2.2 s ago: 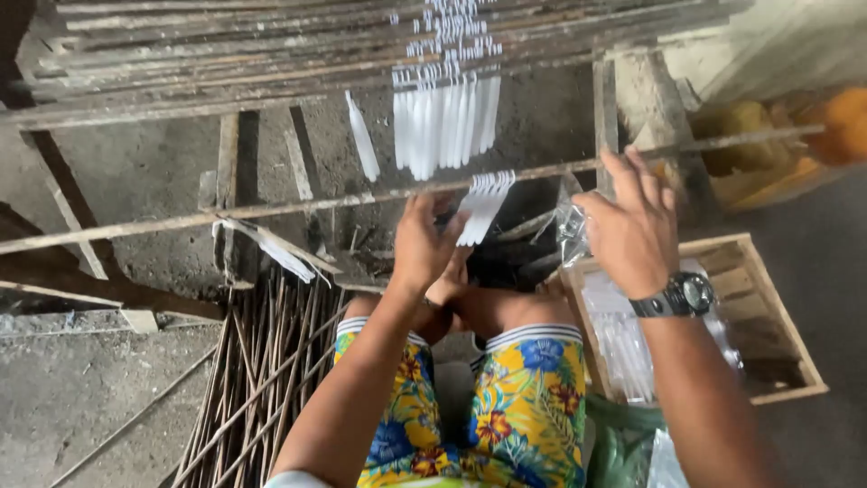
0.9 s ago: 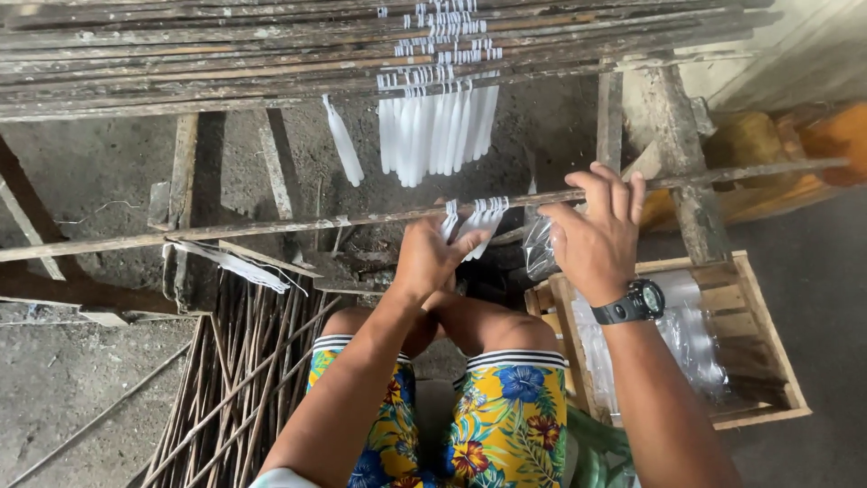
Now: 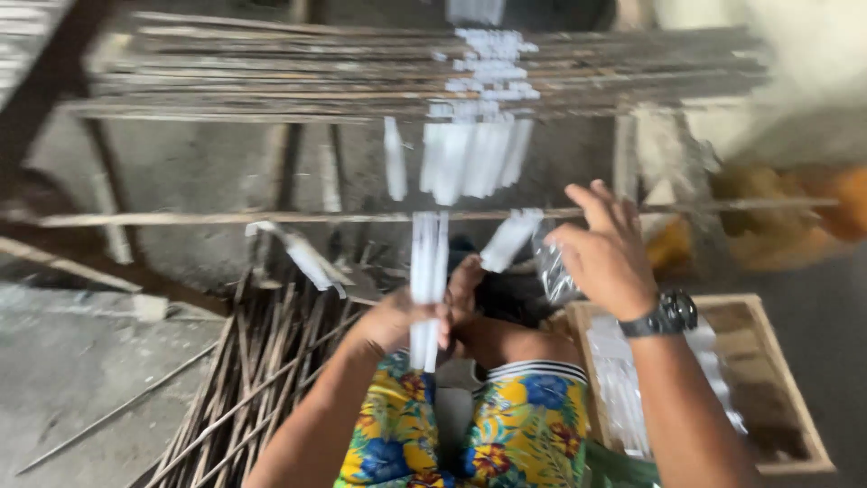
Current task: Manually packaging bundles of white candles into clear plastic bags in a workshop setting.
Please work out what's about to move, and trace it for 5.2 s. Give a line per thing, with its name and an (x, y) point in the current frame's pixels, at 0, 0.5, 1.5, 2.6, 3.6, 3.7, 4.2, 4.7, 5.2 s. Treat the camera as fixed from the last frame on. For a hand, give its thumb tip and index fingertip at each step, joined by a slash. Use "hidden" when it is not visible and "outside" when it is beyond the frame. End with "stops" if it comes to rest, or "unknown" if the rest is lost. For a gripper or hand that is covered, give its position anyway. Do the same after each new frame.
long wooden stick: (436, 216) (449, 174) (533, 186) stops
bunch of white candles: (428, 289) (350, 273) (414, 400) (455, 381) (457, 332) (506, 330) (633, 363) (734, 391) (721, 395)
clear plastic bag: (553, 264) (473, 236) (481, 309) (470, 358) (475, 331) (513, 328) (632, 363) (733, 391) (721, 395)
left hand: (436, 296)/(440, 297) (363, 289)/(366, 283) (425, 429)/(421, 405) (463, 378)/(473, 392) (478, 334)/(455, 323) (512, 342)/(495, 318) (620, 331)/(603, 286) (462, 366)/(459, 345) (479, 380)/(476, 363)
right hand: (560, 249)/(550, 243) (485, 211)/(473, 212) (500, 303)/(489, 285) (486, 366)/(463, 338) (539, 356)/(516, 341) (537, 368)/(510, 354) (684, 367)/(673, 354) (739, 409)/(719, 409) outside

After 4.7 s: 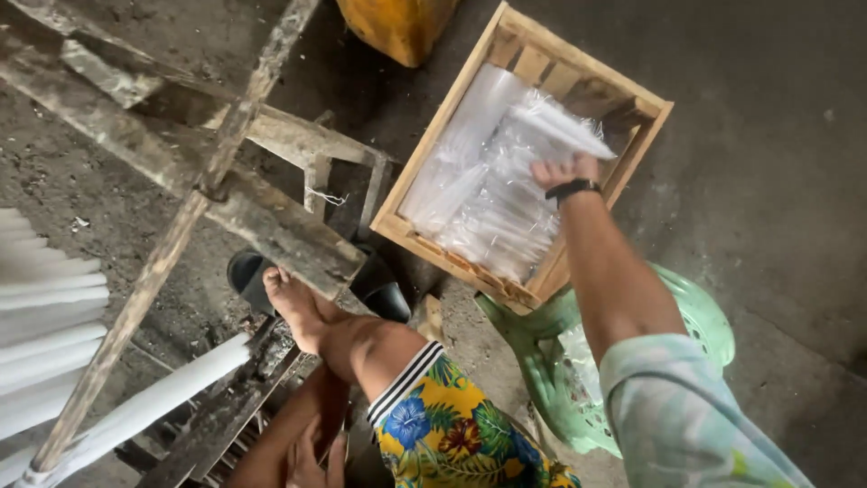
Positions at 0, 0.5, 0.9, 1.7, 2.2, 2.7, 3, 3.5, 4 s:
clear plastic bag: hidden (613, 353) (643, 391) (682, 391) outside outside outside outside outside
left hand: (337, 439)/(318, 419) (362, 433)/(347, 412) outside/(347, 462) outside outside outside outside outside outside
right hand: (577, 153)/(565, 161) (694, 258)/(679, 257) (659, 417)/(681, 393) (745, 423)/(714, 395) outside outside outside outside outside

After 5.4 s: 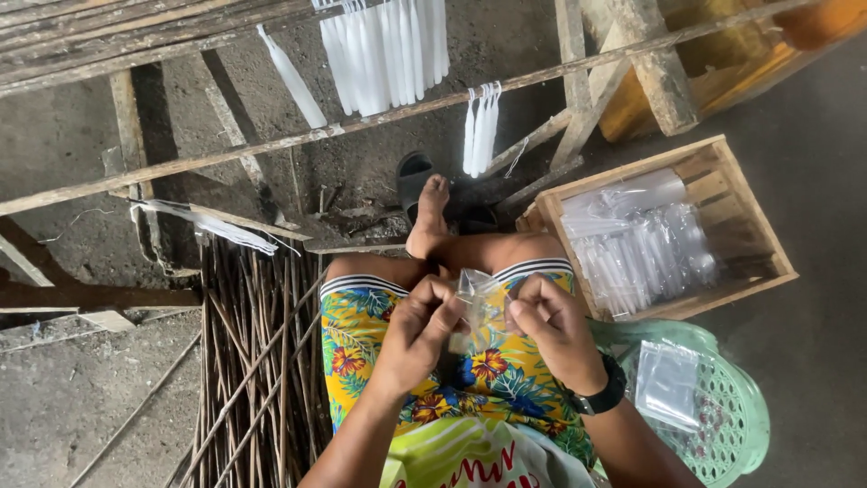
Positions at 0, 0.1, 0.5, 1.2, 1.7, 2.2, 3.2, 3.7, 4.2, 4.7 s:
long wooden stick: (404, 111) (404, 111) (404, 111) (404, 111) (394, 114) (358, 124) (137, 294) (31, 390) hidden hidden
bunch of white candles: (480, 131) (480, 131) (480, 131) (472, 122) (399, 188) (321, 234) outside (200, 425) (444, 376) (433, 356)
clear plastic bag: (477, 306) (480, 297) (487, 290) (574, 187) (518, 167) (442, 166) (407, 251) (388, 296) (445, 269) (452, 273)
left hand: (459, 304)/(463, 313) (467, 307)/(469, 307) (479, 306)/(466, 300) (488, 137)/(458, 113) (422, 180)/(420, 165) (324, 220)/(327, 215) outside (208, 458)/(214, 418) (464, 367)/(465, 363) (459, 325)/(459, 327)
right hand: (509, 305)/(517, 321) (505, 309)/(516, 313) (513, 301)/(519, 294) (575, 140)/(579, 143) (514, 116)/(523, 117) (432, 133)/(421, 140) (102, 327)/(138, 332) (371, 289)/(347, 279) (460, 272)/(450, 256) (449, 291)/(429, 280)

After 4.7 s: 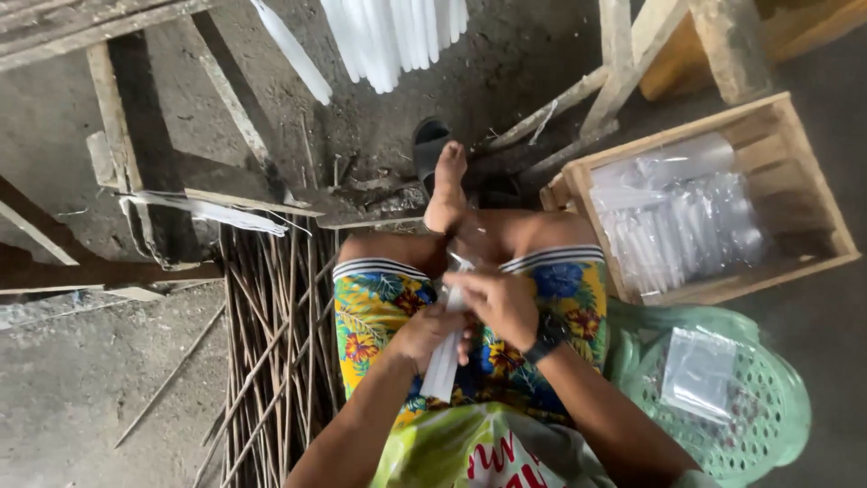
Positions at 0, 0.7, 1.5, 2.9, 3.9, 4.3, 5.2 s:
bunch of white candles: (447, 346) (464, 268) (520, 256) (763, 222) (763, 222) (763, 222) hidden
clear plastic bag: (467, 260) (465, 268) (520, 256) (763, 222) (763, 222) (763, 222) hidden
clear plastic bag: hidden hidden (837, 307) (724, 376) (750, 394) (772, 424) (521, 355)
left hand: (474, 319)/(473, 320) (467, 284)/(470, 285) (598, 247)/(602, 189) (452, 277)/(426, 247) (451, 269)/(441, 259) (449, 272)/(440, 260) (507, 331)/(503, 325)
right hand: (463, 286)/(441, 274) (481, 272)/(462, 259) (555, 244)/(578, 198) (734, 385)/(748, 397) (789, 401)/(776, 405) (816, 420)/(806, 423) (522, 362)/(524, 346)

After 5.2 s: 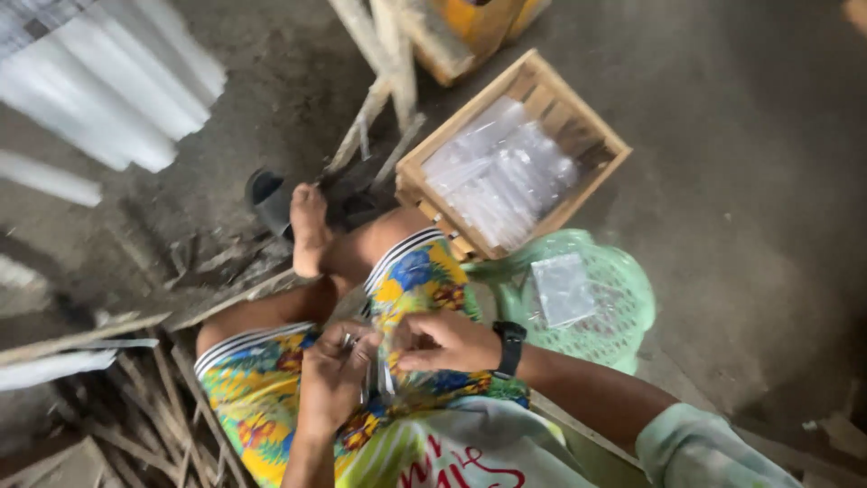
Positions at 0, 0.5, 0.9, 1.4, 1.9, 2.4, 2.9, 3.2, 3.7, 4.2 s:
clear plastic bag: (373, 355) (316, 328) (337, 305) (300, 325) (320, 333) (338, 293) (339, 332) (342, 322) (279, 141) (270, 126)
long wooden stick: hidden hidden hidden hidden hidden outside outside (22, 183) (122, 194) (131, 198)
bunch of white candles: (49, 178) (49, 178) (49, 178) (49, 178) (49, 178) (49, 178) (27, 175) (81, 227) (39, 307) (141, 276)
left hand: (377, 338)/(374, 334) (284, 315)/(292, 331) (271, 351)/(246, 342) (376, 338)/(355, 324) (333, 330)/(327, 336) (117, 234)/(114, 247) outside (37, 197)/outside (79, 308)/outside (108, 270)/(109, 262)
right hand: (397, 359)/(397, 343) (419, 310)/(406, 303) (396, 296)/(418, 307) (373, 304)/(379, 321) (367, 312)/(392, 314) (388, 293)/(388, 290) (375, 312)/(370, 315) (378, 308)/(373, 306) (307, 79)/(311, 83) (308, 68)/(303, 76)

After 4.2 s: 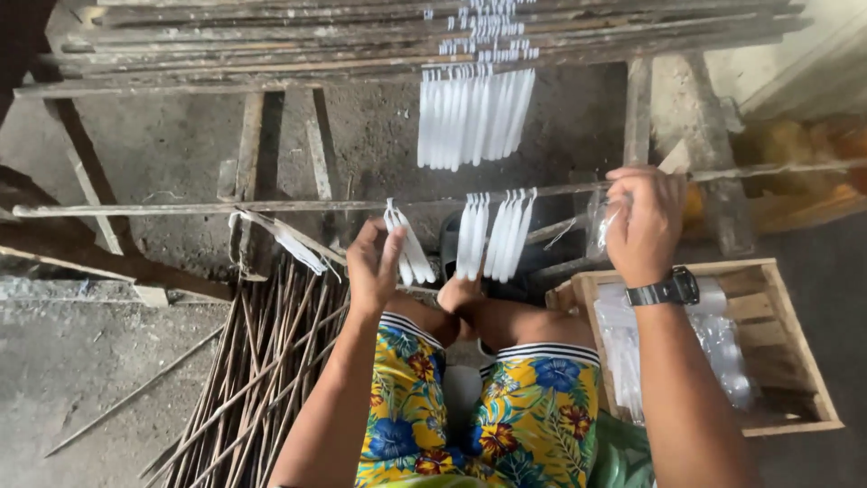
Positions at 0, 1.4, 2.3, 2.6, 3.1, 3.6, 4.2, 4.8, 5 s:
clear plastic bag: (600, 225) (595, 226) (454, 227) (460, 213) (456, 218) (483, 312) (494, 315) (494, 298) (489, 307)
long wooden stick: (447, 201) (450, 203) (443, 187) (414, 150) (441, 168) (452, 187) stops
bunch of white candles: (409, 247) (443, 274) (358, 268) (207, 230) outside (436, 427) (468, 354) (449, 378) (446, 367)
left hand: (399, 232)/(399, 226) (468, 260)/(468, 257) (377, 272)/(378, 268) (217, 232)/(225, 230) outside (454, 437)/(452, 421) (468, 379)/(456, 362) (478, 371)/(477, 367) (467, 359)/(470, 353)
right hand: (621, 192)/(614, 195) (619, 193)/(613, 200) (459, 206)/(457, 207) (469, 179)/(466, 181) (461, 192)/(464, 194) (497, 286)/(491, 278) (495, 306)/(488, 299) (475, 336)/(470, 327) (475, 343)/(473, 329)

